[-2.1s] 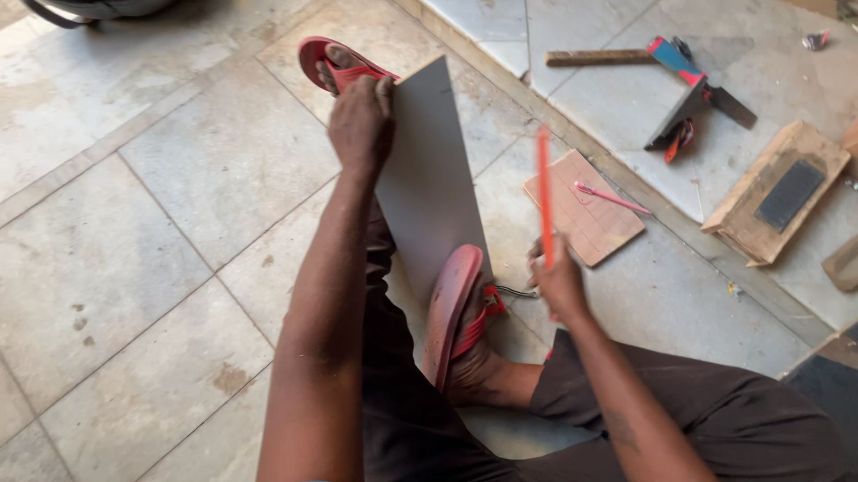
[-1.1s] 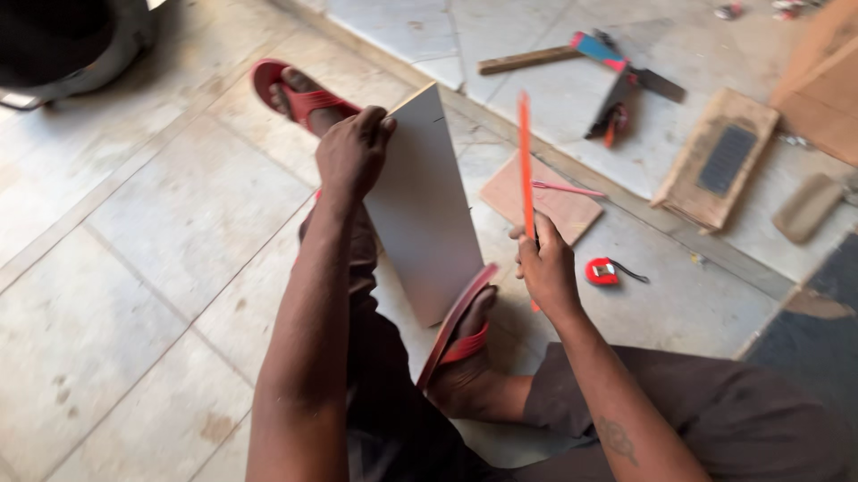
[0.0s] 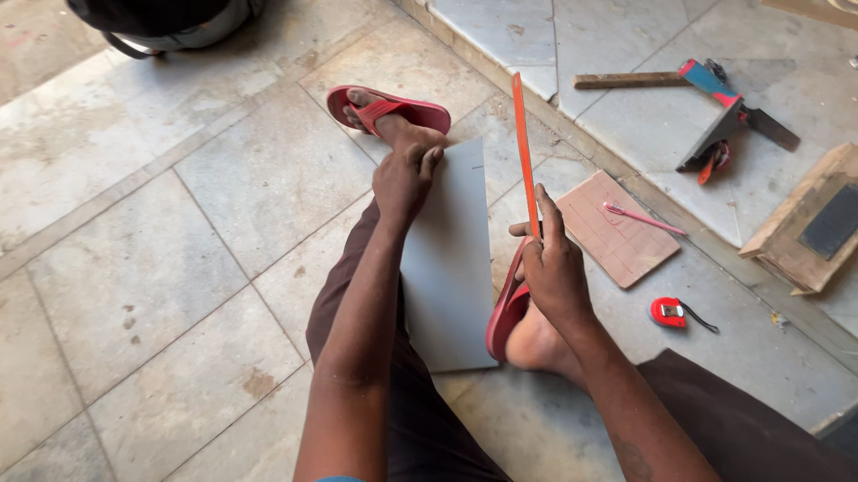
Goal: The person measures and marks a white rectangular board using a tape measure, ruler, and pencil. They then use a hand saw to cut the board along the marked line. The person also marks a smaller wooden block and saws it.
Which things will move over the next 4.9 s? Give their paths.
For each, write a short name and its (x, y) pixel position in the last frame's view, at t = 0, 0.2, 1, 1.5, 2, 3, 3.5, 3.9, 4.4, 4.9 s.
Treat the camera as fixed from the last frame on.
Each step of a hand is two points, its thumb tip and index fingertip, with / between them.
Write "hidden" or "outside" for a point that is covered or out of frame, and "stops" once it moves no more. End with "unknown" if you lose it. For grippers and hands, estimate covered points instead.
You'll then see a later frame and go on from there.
white rectangular board: (446, 257) (459, 286) (450, 288) (424, 212) (408, 212) (447, 140) (445, 149) stops
orange hacksaw blade: (527, 177) (537, 183) (625, 251) (618, 235) (619, 225) (637, 227) (647, 228) (650, 165) (526, 235) (518, 231)
small wooden block with red markings: (617, 229) (617, 229) (617, 229) (617, 229) (617, 229) (584, 232) (586, 221) (557, 182) (434, 246) (434, 238)
left hand: (438, 149)/(428, 158) (440, 176)/(432, 187) (465, 166)/(451, 183) (528, 176)/(510, 182) (462, 244)/(456, 177) (477, 203)/(477, 191) (535, 205)/(523, 209) (510, 176)/(513, 182) (408, 223)/(390, 223) (408, 221)/(391, 221)
right hand: (534, 244)/(544, 188) (543, 247)/(551, 200) (641, 291)/(657, 271) (629, 271)/(644, 250) (629, 252)/(639, 240) (621, 261)/(652, 242) (635, 251)/(650, 247) (630, 210)/(648, 196) (539, 259)/(538, 258) (527, 257)/(532, 241)

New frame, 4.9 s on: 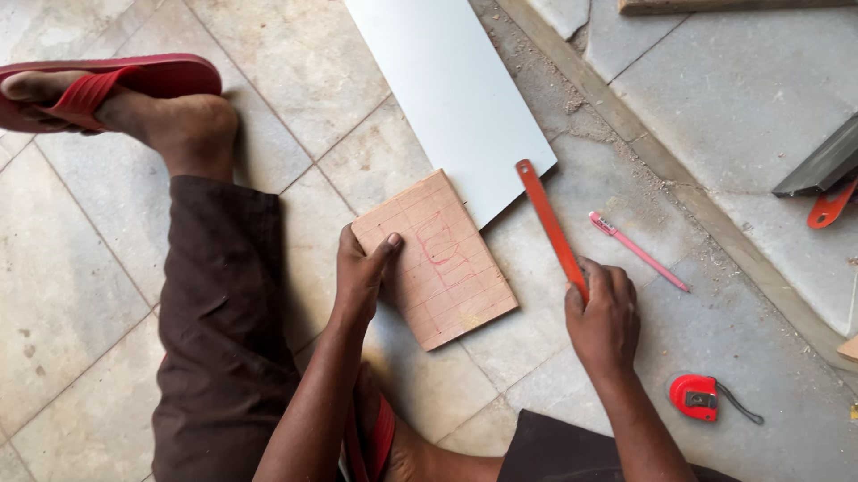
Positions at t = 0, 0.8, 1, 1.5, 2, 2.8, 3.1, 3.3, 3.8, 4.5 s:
orange hacksaw blade: (563, 252) (555, 153) stops
pink pen: (638, 252) (638, 252) (638, 252) (638, 252) (624, 250) (544, 209) (557, 228) (570, 228) (539, 231) (527, 230)
left hand: (395, 235)/(374, 223) (399, 232)/(360, 202) (399, 231)/(363, 203) (402, 233)/(370, 204) (398, 233)/(369, 208) (395, 228)/(366, 204) (386, 223)/(360, 197) (384, 225)/(356, 199) (394, 225)/(369, 199) (396, 224)/(368, 199)
right hand: (572, 289)/(584, 262) (497, 285)/(502, 251) (498, 282)/(500, 252) (501, 285)/(502, 257) (634, 281)/(646, 261) (505, 204)/(496, 199) (520, 215)/(510, 202) (541, 207)/(531, 199) (506, 215)/(505, 201) (497, 219)/(496, 202)

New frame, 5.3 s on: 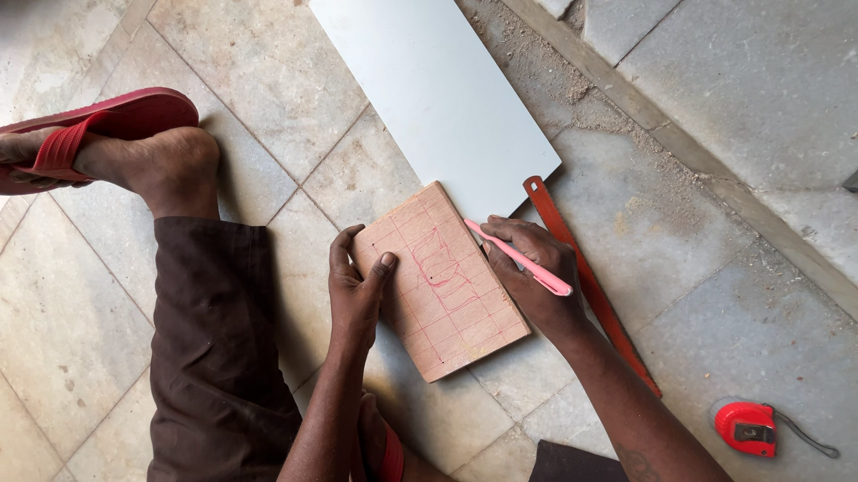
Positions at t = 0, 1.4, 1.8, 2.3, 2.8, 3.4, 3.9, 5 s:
white rectangular board: (433, 102) (433, 102) (433, 102) (433, 102) (433, 102) (433, 102) (435, 73) (445, 357)
small wooden block with red markings: (437, 281) (440, 279) (442, 277) (445, 274) (443, 270) (783, 230) (754, 215) (760, 264)
pink pen: (519, 257) (522, 253) (530, 250) (539, 256) (587, 319) outside outside outside
left hand: (393, 256)/(364, 230) (394, 256)/(365, 229) (395, 254)/(366, 227) (397, 253)/(367, 225) (379, 270)/(355, 241) (447, 178)/(500, 135) (471, 90)/(523, 65) (333, 285)/(332, 238)
right hand: (488, 247)/(489, 225) (495, 242)/(490, 230) (504, 242)/(497, 226) (507, 252)/(515, 257) (566, 293)/(556, 280) (857, 370)/outside (824, 321)/outside outside

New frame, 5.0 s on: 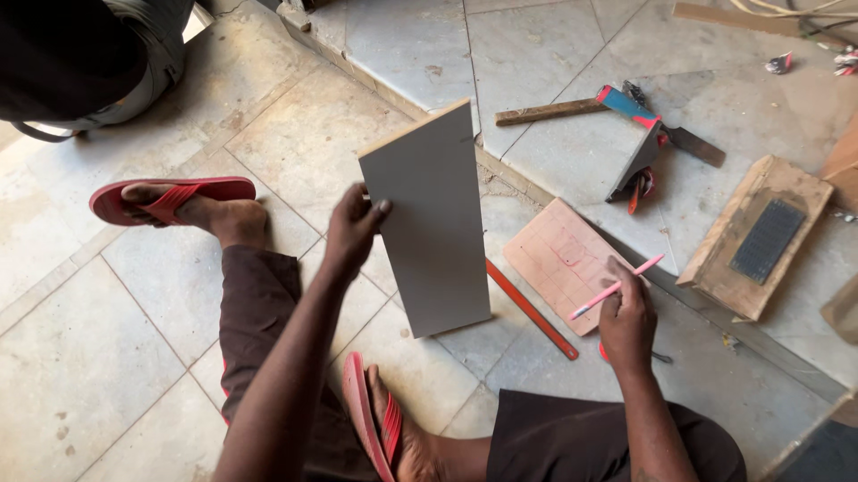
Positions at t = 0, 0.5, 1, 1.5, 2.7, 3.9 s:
white rectangular board: (433, 225) (398, 256) (409, 247) (400, 265) (463, 286) (466, 213)
orange hacksaw blade: (526, 305) (526, 305) (526, 305) (527, 302) (576, 209) (571, 200)
pink pen: (617, 287) (665, 252) (682, 245) stops
left hand: (386, 199)/(385, 187) (352, 243)/(348, 234) (366, 217)/(369, 210) (350, 213)/(354, 207) (420, 223)/(420, 202) (465, 115)/(463, 80)
right hand: (613, 292)/(611, 260) (667, 260)/(662, 232) (589, 259)/(589, 254) (537, 325)/(548, 321) (538, 233)/(546, 227) (550, 228)/(557, 194)

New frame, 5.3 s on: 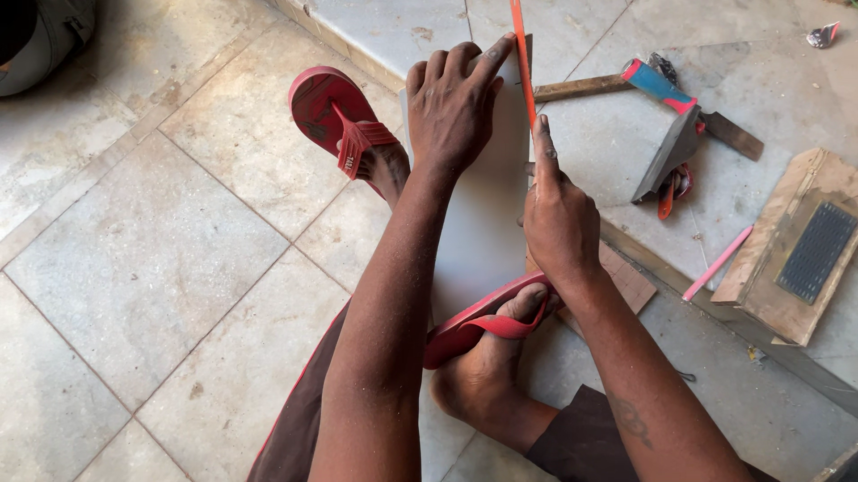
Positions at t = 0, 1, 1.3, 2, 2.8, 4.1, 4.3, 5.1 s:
orange hacksaw blade: (530, 100) (524, 51) (527, 63) (526, 43) (529, 101) (528, 93) (519, 25) (531, 96)
right hand: (539, 184)/(553, 119) (533, 139)/(550, 70) (537, 147)/(551, 82) (533, 134)/(545, 58) (536, 184)/(546, 117) (535, 167)/(547, 101) (534, 107)/(541, 31) (534, 179)/(545, 114)

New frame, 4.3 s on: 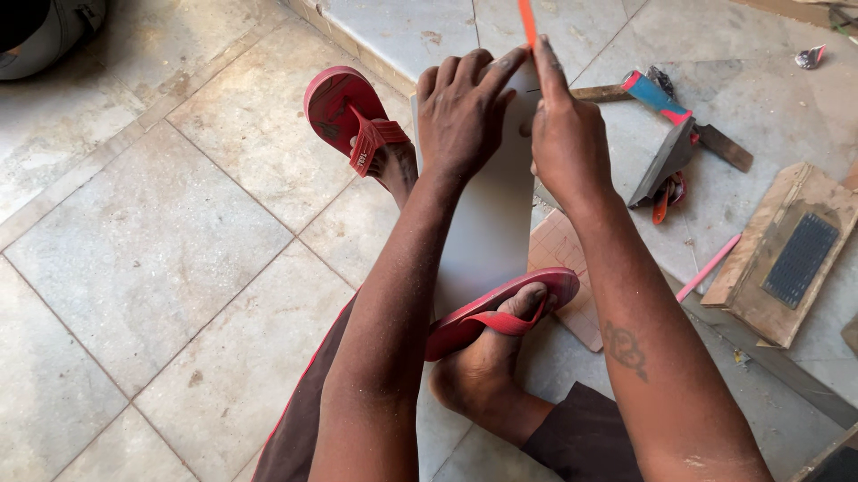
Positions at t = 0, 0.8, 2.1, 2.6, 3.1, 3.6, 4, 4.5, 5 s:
orange hacksaw blade: (530, 29) (539, 97) (541, 97) (546, 128) (551, 140) (550, 140) (549, 61) (545, 44) (556, 147)
left hand: (506, 92)/(521, 44) (506, 93)/(505, 45) (504, 102)/(506, 56) (507, 102)/(511, 58) (511, 106)/(514, 58) (512, 108)/(516, 60) (513, 109)/(521, 60) (512, 106)/(519, 57) (501, 111)/(504, 58)
right hand: (540, 108)/(550, 36) (538, 177)/(552, 114) (545, 174)/(558, 106) (544, 198)/(561, 134) (549, 214)/(568, 150) (547, 210)/(566, 149) (551, 148)/(567, 79) (548, 131)/(565, 58) (563, 201)/(586, 146)

